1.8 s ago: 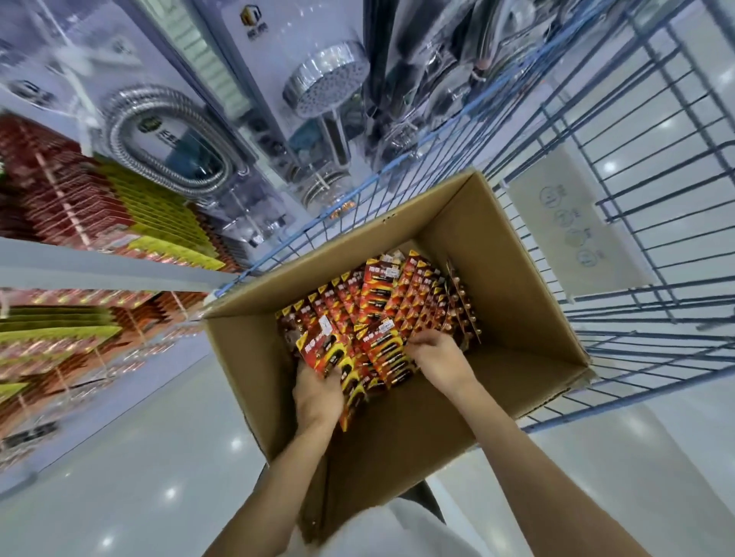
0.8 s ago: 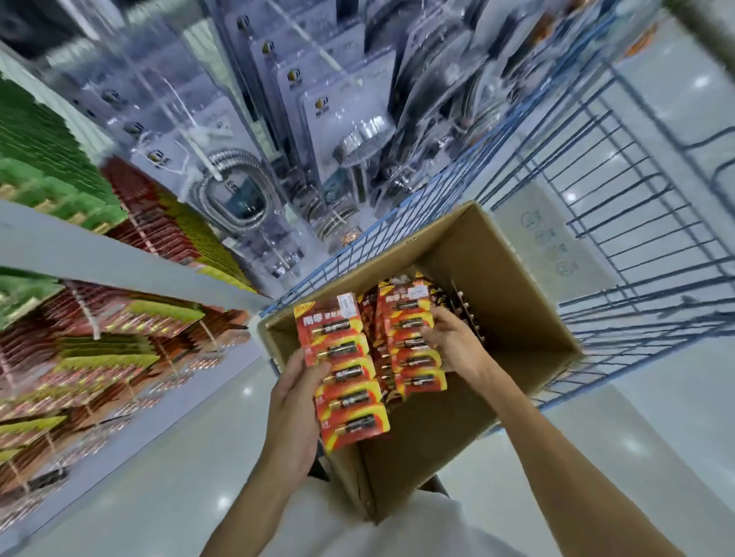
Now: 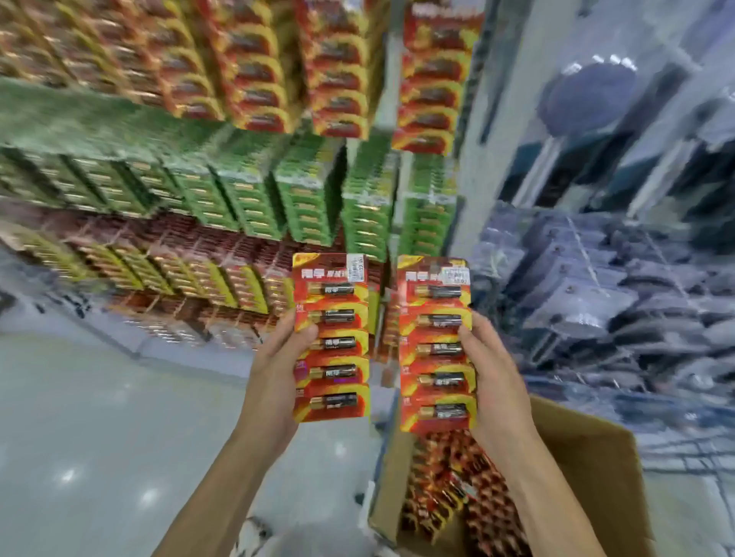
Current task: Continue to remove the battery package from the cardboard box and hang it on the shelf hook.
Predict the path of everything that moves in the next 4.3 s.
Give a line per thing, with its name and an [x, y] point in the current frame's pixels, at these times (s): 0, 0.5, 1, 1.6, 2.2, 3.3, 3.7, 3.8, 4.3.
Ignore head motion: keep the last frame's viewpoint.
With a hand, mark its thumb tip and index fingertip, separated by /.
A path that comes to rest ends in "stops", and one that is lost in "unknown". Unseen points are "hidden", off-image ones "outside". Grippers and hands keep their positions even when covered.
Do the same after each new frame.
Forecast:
red and yellow battery pack: [331, 338] outside outside outside outside outside outside stops
red and yellow battery pack: [436, 345] [76, 275] outside outside outside outside outside outside outside
left hand: [317, 327]/[320, 305] outside outside outside outside outside outside outside outside
right hand: [456, 324]/[441, 308] [91, 251]/[69, 241] outside outside outside outside outside outside outside

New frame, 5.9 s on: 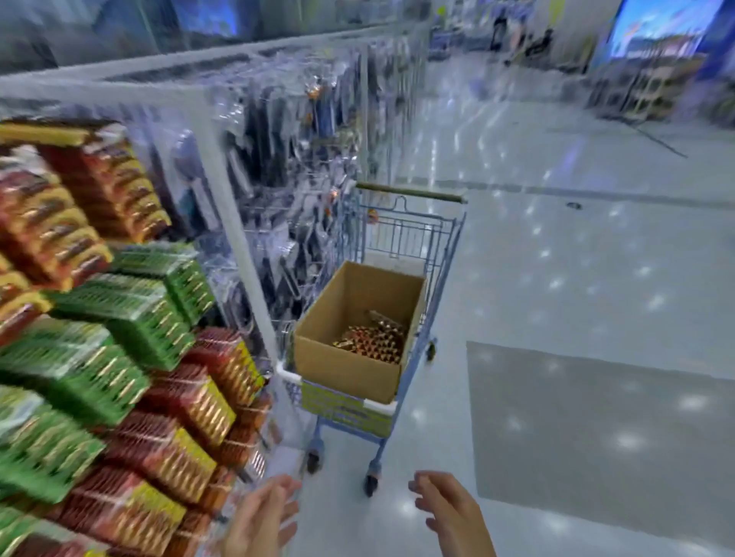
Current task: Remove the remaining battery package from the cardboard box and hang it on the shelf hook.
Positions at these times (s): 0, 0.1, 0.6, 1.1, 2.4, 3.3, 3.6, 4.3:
red and yellow battery pack: hidden hidden hidden hidden [358, 347] [346, 326] [345, 331] [330, 295]
red and yellow battery pack: hidden hidden hidden hidden hidden hidden [388, 341] [368, 309]
left hand: [289, 480]/[304, 474] [300, 460]/[316, 457] [331, 331]/[341, 329] [347, 309]/[355, 307] [356, 342]/[342, 354] [331, 319]/[330, 323] [329, 324]/[329, 327] [334, 287]/[328, 293]
right hand: [414, 480]/[410, 483] [425, 458]/[420, 460] [415, 344]/[411, 346] [412, 298]/[408, 300] [388, 282]/[384, 284] unknown

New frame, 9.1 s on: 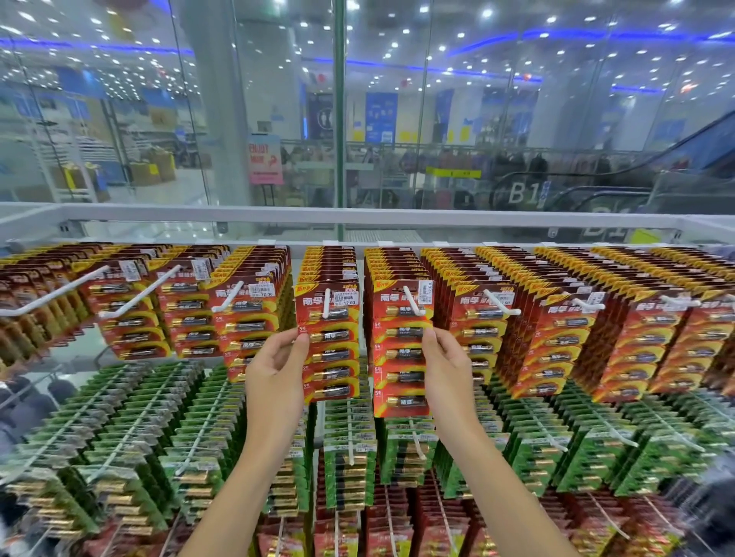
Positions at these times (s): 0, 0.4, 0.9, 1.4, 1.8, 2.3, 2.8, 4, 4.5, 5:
left hand: [304, 332]/[304, 324] [296, 374]/[302, 363] [469, 543]/outside outside outside outside outside outside outside outside
right hand: [426, 319]/[409, 326] [437, 365]/[431, 359] outside outside outside outside outside outside outside outside

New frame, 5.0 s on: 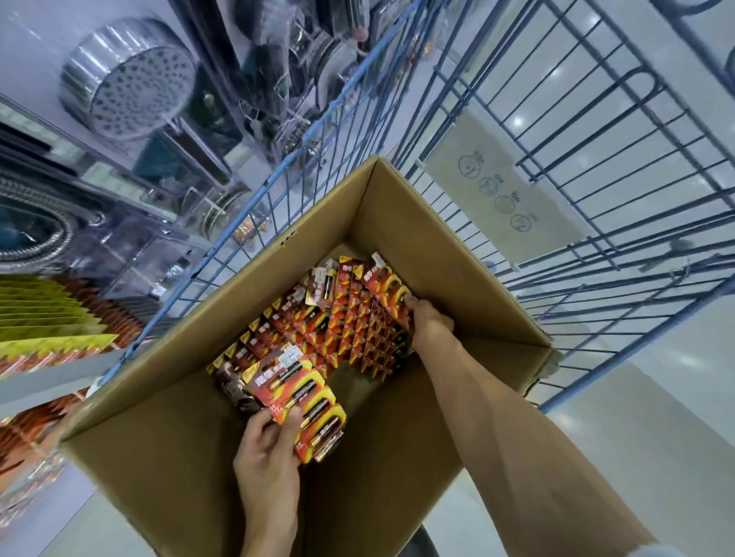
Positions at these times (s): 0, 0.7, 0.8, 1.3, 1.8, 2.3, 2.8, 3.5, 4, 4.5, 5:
red and yellow battery pack: [296, 402] [239, 426] [206, 432] outside hidden hidden hidden hidden hidden hidden hidden
red and yellow battery pack: [392, 294] [347, 356] [334, 409] hidden hidden hidden hidden hidden hidden hidden hidden
left hand: [299, 409]/[289, 399] [190, 423]/[201, 381] [141, 439]/[168, 388] unknown
right hand: [404, 295]/[418, 313] [342, 393]/[353, 352] [322, 461]/[347, 379] unknown

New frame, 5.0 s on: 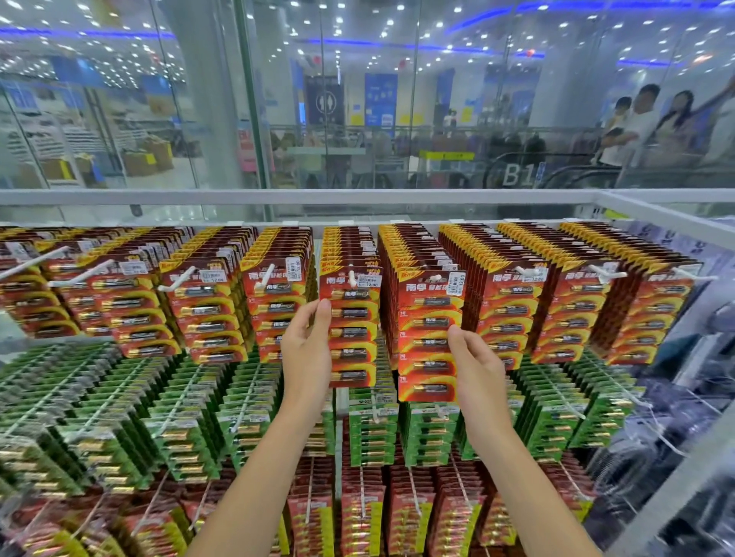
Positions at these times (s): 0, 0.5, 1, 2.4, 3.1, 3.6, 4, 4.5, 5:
left hand: [329, 295]/[338, 297] [318, 343]/[320, 338] [386, 490]/[398, 491] outside outside outside outside outside outside
right hand: [453, 325]/[438, 329] [461, 367]/[454, 361] outside outside outside outside outside outside outside

